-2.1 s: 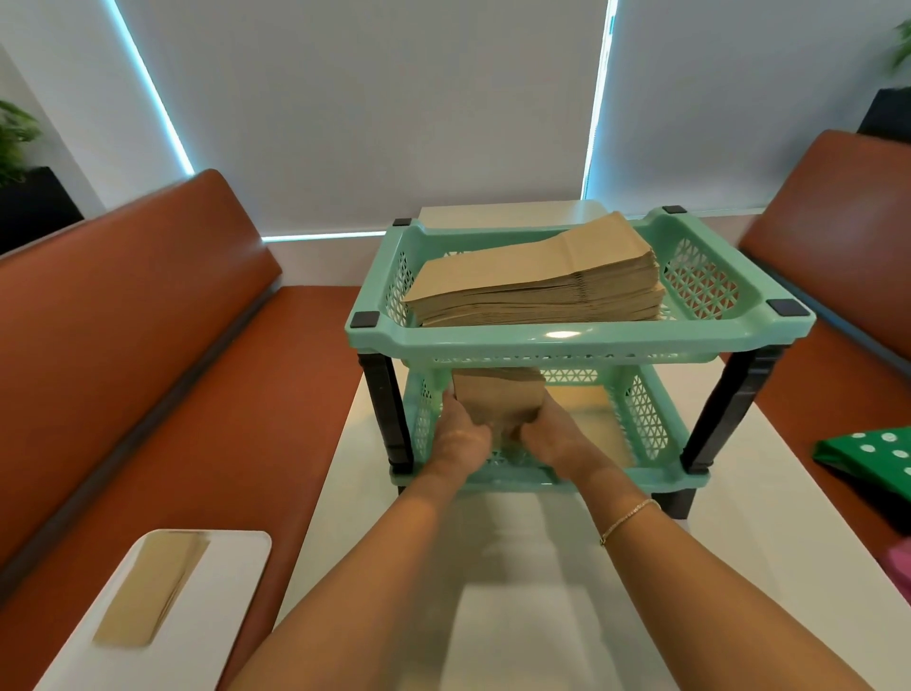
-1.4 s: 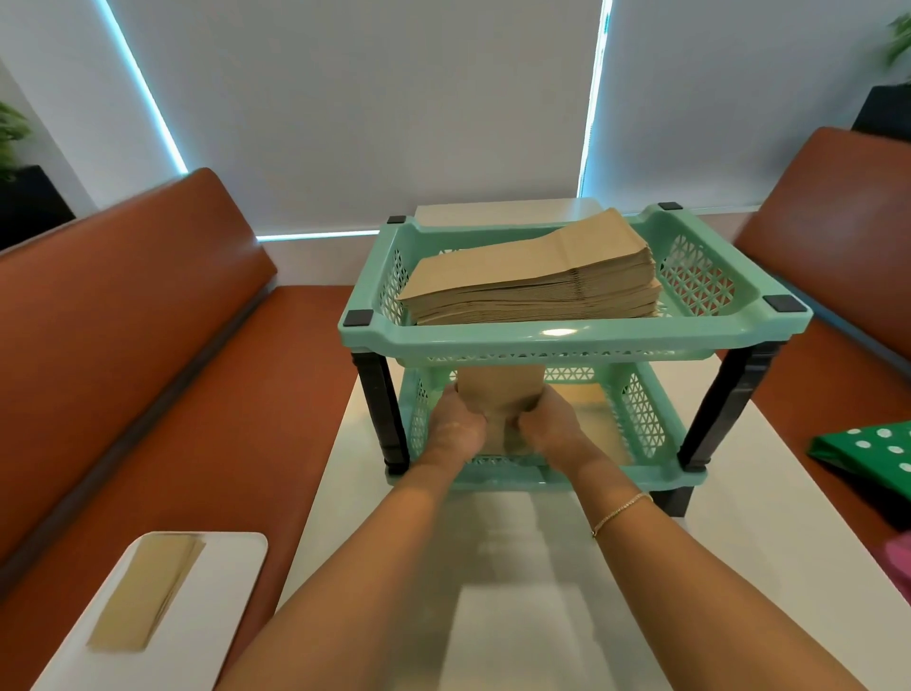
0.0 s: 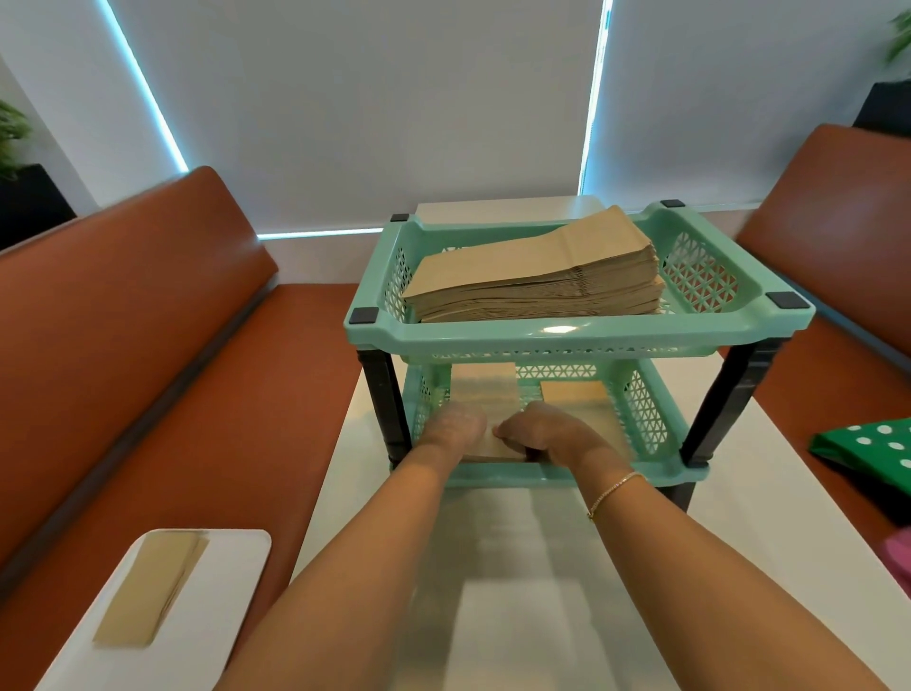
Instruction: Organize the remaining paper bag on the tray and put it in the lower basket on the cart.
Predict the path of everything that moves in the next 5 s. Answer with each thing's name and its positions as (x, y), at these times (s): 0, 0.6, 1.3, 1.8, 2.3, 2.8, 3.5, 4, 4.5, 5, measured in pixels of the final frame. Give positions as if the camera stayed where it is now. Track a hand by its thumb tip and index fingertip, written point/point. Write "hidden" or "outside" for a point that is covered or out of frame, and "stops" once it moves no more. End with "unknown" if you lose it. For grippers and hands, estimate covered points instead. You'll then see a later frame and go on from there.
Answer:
small bundle of brown paper bags: (151, 587) (151, 587) (151, 587) (151, 587) (151, 587) (151, 587) (155, 585) (132, 582) (113, 574) (320, 594)
left hand: (465, 424)/(467, 429) (471, 430)/(462, 434) (483, 466)/(484, 436) (388, 624)/(394, 598) (39, 668)/(73, 659) (37, 647)/(50, 641) (148, 619)/(118, 620) (109, 581)/(120, 587) (29, 505)/(29, 498) (238, 571)/(283, 553)
right hand: (497, 429)/(508, 440) (510, 436)/(513, 443) (508, 451)/(505, 424) (462, 589)/(458, 551) (93, 640)/(125, 594) (136, 599)/(170, 565) (168, 600)/(190, 566) (143, 575)/(137, 545) (83, 536)/(100, 526) (319, 553)/(344, 543)

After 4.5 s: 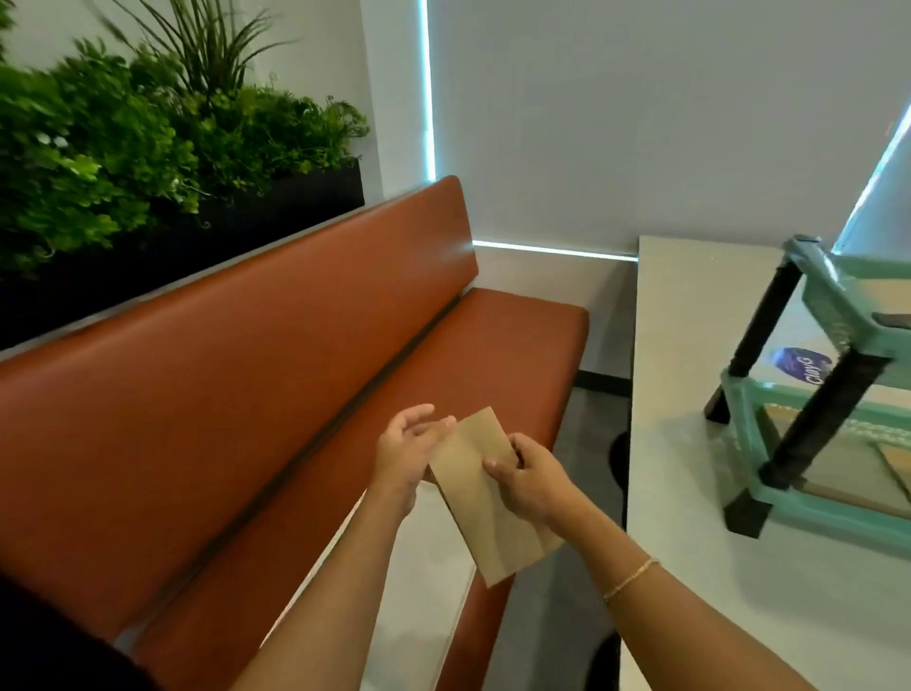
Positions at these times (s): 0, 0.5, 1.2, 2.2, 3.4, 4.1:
small bundle of brown paper bags: (491, 496) (790, 587) outside outside (898, 496) outside
left hand: (453, 415)/(439, 410) (775, 535)/(798, 534) outside outside (874, 436)/(833, 423) outside/(878, 417)
right hand: (482, 455)/(485, 451) (813, 547)/(820, 546) outside outside outside outside

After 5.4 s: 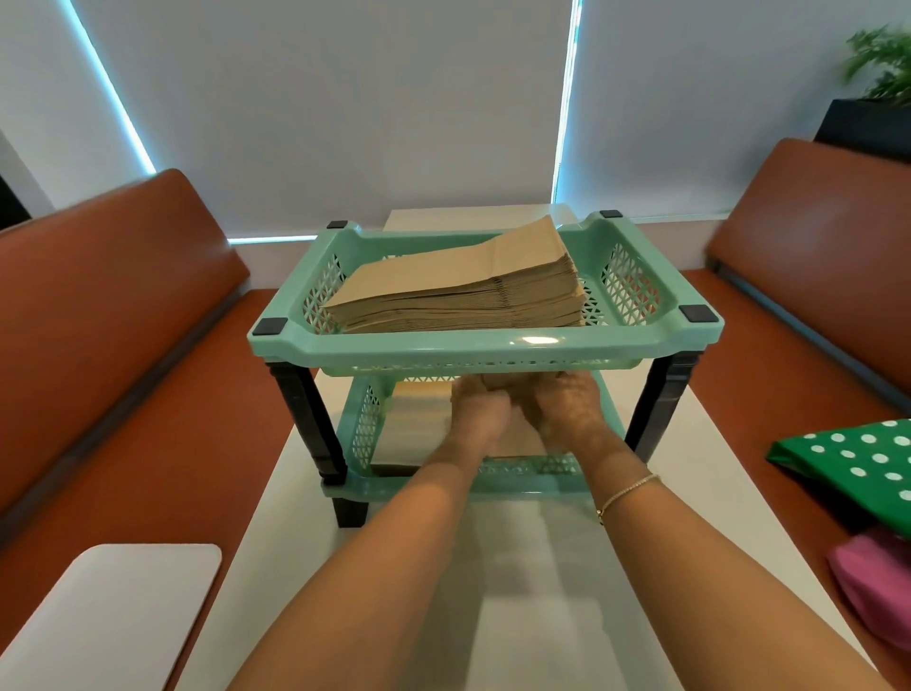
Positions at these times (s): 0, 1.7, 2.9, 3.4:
small bundle of brown paper bags: (518, 403) (527, 434) stops
left hand: (512, 402)/(515, 381) (510, 416)/(486, 428) (511, 437)/(506, 419) (507, 428)/(496, 429)
right hand: (535, 379)/(532, 375) (554, 428)/(557, 432) (553, 435)/(554, 435) (541, 424)/(567, 412)

